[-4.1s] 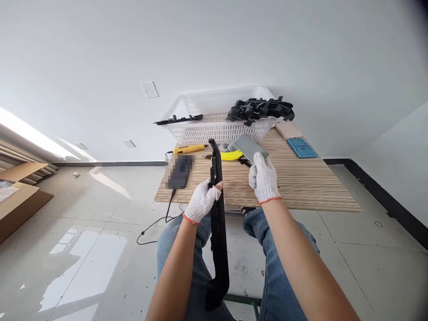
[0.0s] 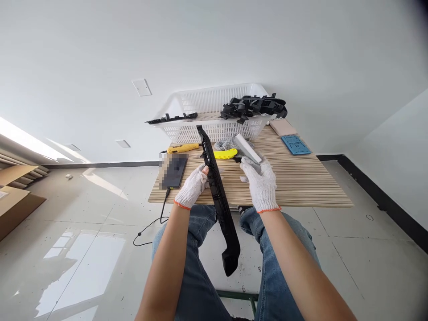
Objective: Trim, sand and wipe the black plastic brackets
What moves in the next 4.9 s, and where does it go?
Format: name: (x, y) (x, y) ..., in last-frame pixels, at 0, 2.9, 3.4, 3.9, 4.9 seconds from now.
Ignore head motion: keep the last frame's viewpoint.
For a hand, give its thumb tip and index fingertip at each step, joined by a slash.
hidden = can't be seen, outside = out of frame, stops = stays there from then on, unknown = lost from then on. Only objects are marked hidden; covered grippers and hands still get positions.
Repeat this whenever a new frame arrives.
long black plastic bracket: (218, 196) (203, 193) (171, 172) (186, 160) (212, 141)
grey-green sanding pad: (247, 149) (233, 171) (228, 171) stops
left hand: (211, 165)/(214, 166) (173, 168)/(175, 169) (153, 158)/(146, 166) (165, 164)/(162, 155) (183, 152)/(187, 148)
right hand: (243, 164)/(249, 155) (234, 184)/(246, 164) (234, 178)/(231, 165) (239, 174)/(243, 174) (251, 162)/(258, 163)

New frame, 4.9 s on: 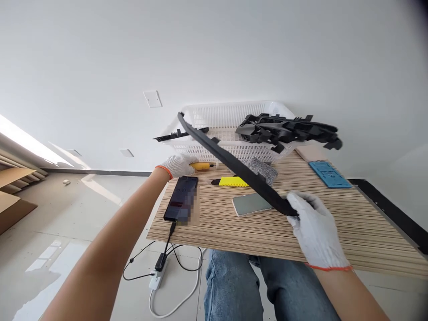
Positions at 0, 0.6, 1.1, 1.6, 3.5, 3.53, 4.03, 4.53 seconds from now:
long black plastic bracket: (231, 162) (209, 172) (187, 182) (182, 182) (186, 196) (186, 196) (184, 207) (184, 205)
orange-yellow corded rotary tool: (197, 166) (127, 189) (68, 226) outside (87, 214) (88, 214) (116, 224) (129, 233)
left hand: (193, 171)/(198, 165) (120, 204)/(131, 188) (75, 227)/(86, 211) (40, 270)/(52, 228) unknown

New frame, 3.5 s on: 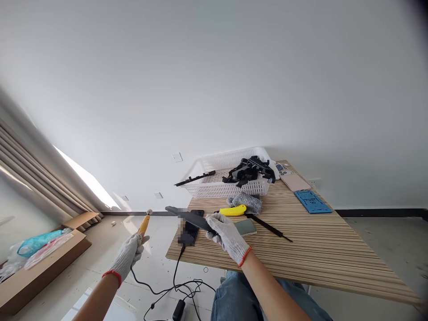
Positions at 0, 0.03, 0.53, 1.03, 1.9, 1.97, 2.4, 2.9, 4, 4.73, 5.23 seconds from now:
long black plastic bracket: (193, 218) (193, 218) (192, 227) (193, 227) (193, 226) (193, 226) (193, 227) (198, 230) (191, 227) stops
orange-yellow corded rotary tool: (142, 229) (142, 229) (154, 236) (161, 241) (164, 249) (164, 251) (166, 258) (166, 253) (177, 209) (204, 201) (203, 203)
right hand: (202, 218)/(210, 220) (201, 219)/(209, 221) (198, 223)/(206, 227) (204, 224)/(206, 226) (202, 225)/(205, 228) (202, 226)/(205, 228) (202, 224)/(206, 227) (204, 226)/(209, 230) (202, 230)/(206, 228) (194, 240)/(197, 236) (198, 233)/(200, 227)

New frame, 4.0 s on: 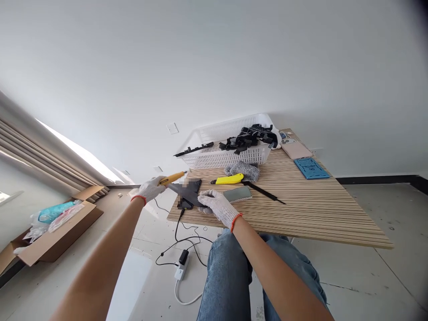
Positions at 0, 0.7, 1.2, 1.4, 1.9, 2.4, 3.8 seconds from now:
long black plastic bracket: (187, 194) (189, 195) (189, 193) (194, 189) (222, 197) (260, 199) (265, 194)
orange-yellow corded rotary tool: (172, 178) (202, 170) stops
grey wiping cloth: (243, 170) (243, 170) (243, 170) (243, 170) (243, 170) (249, 171) (212, 205)
left hand: (167, 185)/(168, 181) (190, 177)/(192, 170) unknown
right hand: (198, 197)/(202, 195) (190, 205)/(193, 203) (194, 200)/(195, 195) (203, 187)/(205, 186) (288, 164)/(273, 171) (351, 171)/(323, 172) (360, 176)/(324, 174)

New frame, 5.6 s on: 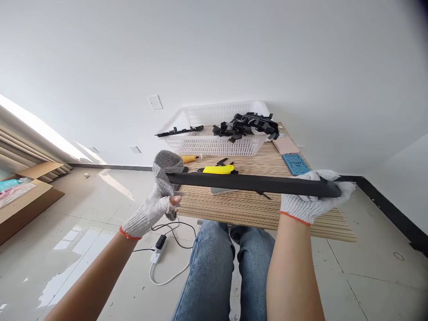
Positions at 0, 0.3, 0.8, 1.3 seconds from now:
long black plastic bracket: (247, 183) (248, 182) (254, 196) (254, 190)
grey wiping cloth: hidden (155, 166) (165, 171) (167, 177)
right hand: (345, 184)/(340, 185) (348, 180)/(338, 186) (370, 187)/(349, 192) (373, 187)/(342, 186)

